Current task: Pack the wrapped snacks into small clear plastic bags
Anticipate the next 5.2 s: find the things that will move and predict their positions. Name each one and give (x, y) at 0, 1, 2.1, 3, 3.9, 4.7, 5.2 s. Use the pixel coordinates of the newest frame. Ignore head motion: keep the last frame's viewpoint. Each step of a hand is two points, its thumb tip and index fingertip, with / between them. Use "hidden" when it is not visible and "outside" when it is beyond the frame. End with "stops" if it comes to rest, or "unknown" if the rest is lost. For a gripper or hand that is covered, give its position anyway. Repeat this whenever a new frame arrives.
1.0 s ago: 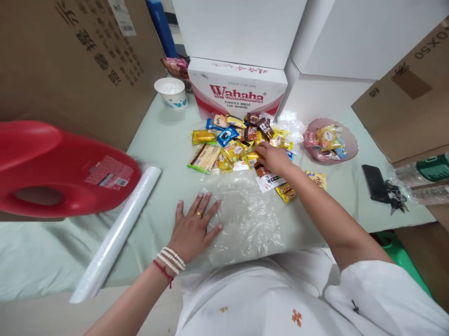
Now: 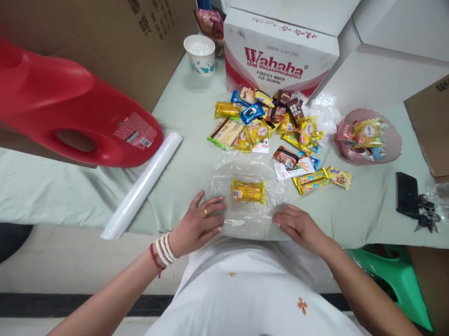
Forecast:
clear plastic wrap sheet: (248, 201) (253, 183) (257, 186) (234, 184) (385, 138) hidden hidden
yellow wrapped snack cake: (248, 191) (250, 192) (250, 187) (239, 183) (388, 134) (384, 136) (384, 136)
clear plastic wrap sheet: hidden hidden hidden hidden hidden (323, 115) (281, 169)
left hand: (219, 226)/(223, 224) (240, 194)/(249, 186) (247, 199)/(255, 192) (208, 203)/(220, 193) unknown
right hand: (278, 226)/(271, 227) (254, 165)/(253, 163) (254, 207)/(244, 206) (224, 197)/(232, 182) (392, 132)/(388, 130) (325, 117)/(323, 119) (283, 172)/(284, 173)

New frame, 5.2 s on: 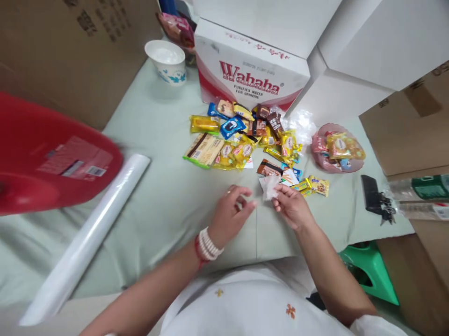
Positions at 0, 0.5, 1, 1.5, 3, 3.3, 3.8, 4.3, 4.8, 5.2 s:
clear plastic wrap sheet: (269, 188) (266, 185) (261, 191) (259, 190) (258, 202) (255, 204) (266, 206) (259, 218) (246, 211) (248, 224)
left hand: (253, 202)/(251, 200) (255, 194)/(248, 194) (255, 200)/(252, 197) (253, 203)/(246, 173) (243, 184)/(235, 182) (251, 192)/(245, 194) (241, 190)/(234, 190) (251, 200)/(244, 190) (247, 185)/(242, 192) (241, 183)/(257, 187)
right hand: (273, 191)/(273, 190) (281, 190)/(283, 188) (275, 199)/(275, 181) (267, 196)/(266, 195) (255, 195)/(256, 197) (252, 196)/(255, 197) (278, 206)/(279, 205) (272, 184)/(270, 188) (273, 183)/(274, 185) (253, 204)/(260, 184)

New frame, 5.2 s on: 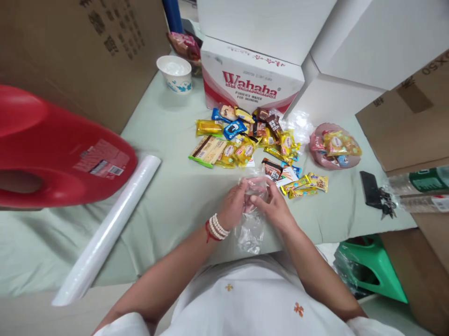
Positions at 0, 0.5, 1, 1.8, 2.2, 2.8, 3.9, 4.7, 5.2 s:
clear plastic wrap sheet: (252, 215) (244, 205) (244, 213) (238, 215) (245, 215) (235, 217) (233, 220) (237, 222) (236, 209)
yellow wrapped snack cake: (244, 151) (244, 151) (244, 151) (244, 151) (244, 151) (244, 151) (236, 215) (240, 215) (240, 215)
left hand: (245, 176)/(259, 182) (206, 183)/(223, 185) (227, 191)/(224, 194) (206, 202)/(182, 188) (218, 224)/(221, 200) (211, 219)/(212, 205) (210, 237)/(200, 210) (206, 264)/(211, 234) (193, 214)/(194, 211)
right hand: (256, 196)/(262, 179) (282, 185)/(273, 178) (266, 198)/(265, 193) (266, 203)/(269, 201) (273, 207)/(272, 194) (259, 224)/(248, 211) (238, 224)/(236, 210) (267, 263)/(257, 253) (269, 207)/(269, 213)

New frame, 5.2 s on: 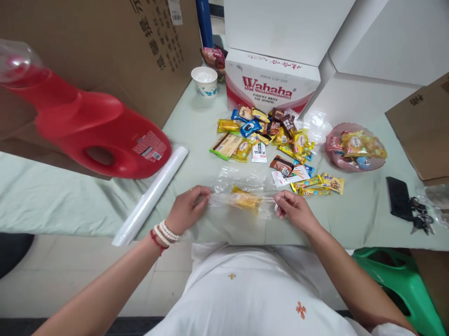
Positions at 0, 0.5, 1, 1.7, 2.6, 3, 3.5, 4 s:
clear plastic wrap sheet: (243, 196) (243, 194) (249, 194) (249, 188) (247, 190) (250, 194) (237, 189) (246, 198)
left hand: (208, 196)/(209, 194) (238, 223)/(250, 215) (239, 198)/(245, 191) (219, 194)/(227, 184) (213, 198)/(218, 193) (243, 203)/(250, 198) (242, 204)/(248, 201) (221, 182)/(214, 176)
right hand: (274, 197)/(275, 205) (273, 194)/(276, 202) (277, 191)/(279, 186) (256, 207)/(247, 199) (256, 208)/(248, 199) (257, 177)/(259, 164) (251, 202)/(247, 204) (246, 215)/(240, 211)

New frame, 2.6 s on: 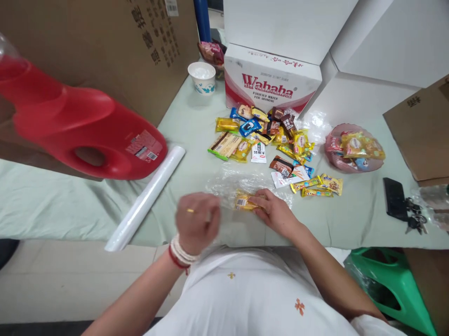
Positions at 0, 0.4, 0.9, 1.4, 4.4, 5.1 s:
clear plastic wrap sheet: (247, 192) (250, 196) (237, 191) (246, 201) (342, 143) hidden
yellow wrapped snack cake: (247, 201) (253, 204) (245, 203) (245, 201) (342, 142) hidden
left hand: (213, 201)/(218, 196) (243, 205)/(250, 200) (242, 207)/(248, 203) (221, 184)/(213, 178) unknown
right hand: (257, 211)/(248, 201) (257, 178)/(260, 165) (252, 204)/(247, 206) (246, 217)/(240, 214) (332, 138)/(333, 138) (318, 121)/(321, 115)

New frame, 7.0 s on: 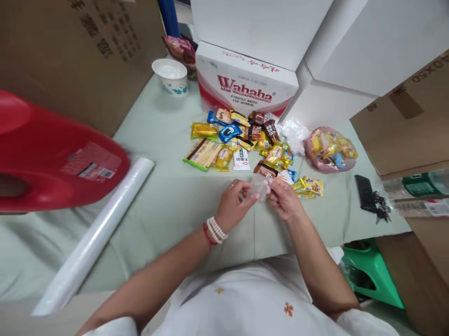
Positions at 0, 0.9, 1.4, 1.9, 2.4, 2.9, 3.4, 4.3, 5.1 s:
clear plastic wrap sheet: (260, 189) (253, 189) (274, 194) (251, 188) (253, 184) (250, 202) (253, 206) (257, 207) (260, 200)
left hand: (256, 195)/(251, 192) (252, 191)/(248, 193) (244, 184)/(241, 201) (252, 195)/(247, 192) (233, 178)/(230, 175) (239, 181)/(236, 176) (245, 186)/(239, 182) (240, 179)/(236, 185) (245, 185)/(245, 188)
right hand: (270, 179)/(273, 188) (255, 191)/(258, 191) (291, 202)/(292, 199) (265, 205)/(267, 206) (272, 205)/(274, 204) (268, 197)/(264, 198) (248, 189)/(250, 193) (270, 191)/(272, 194) (282, 179)/(283, 180)

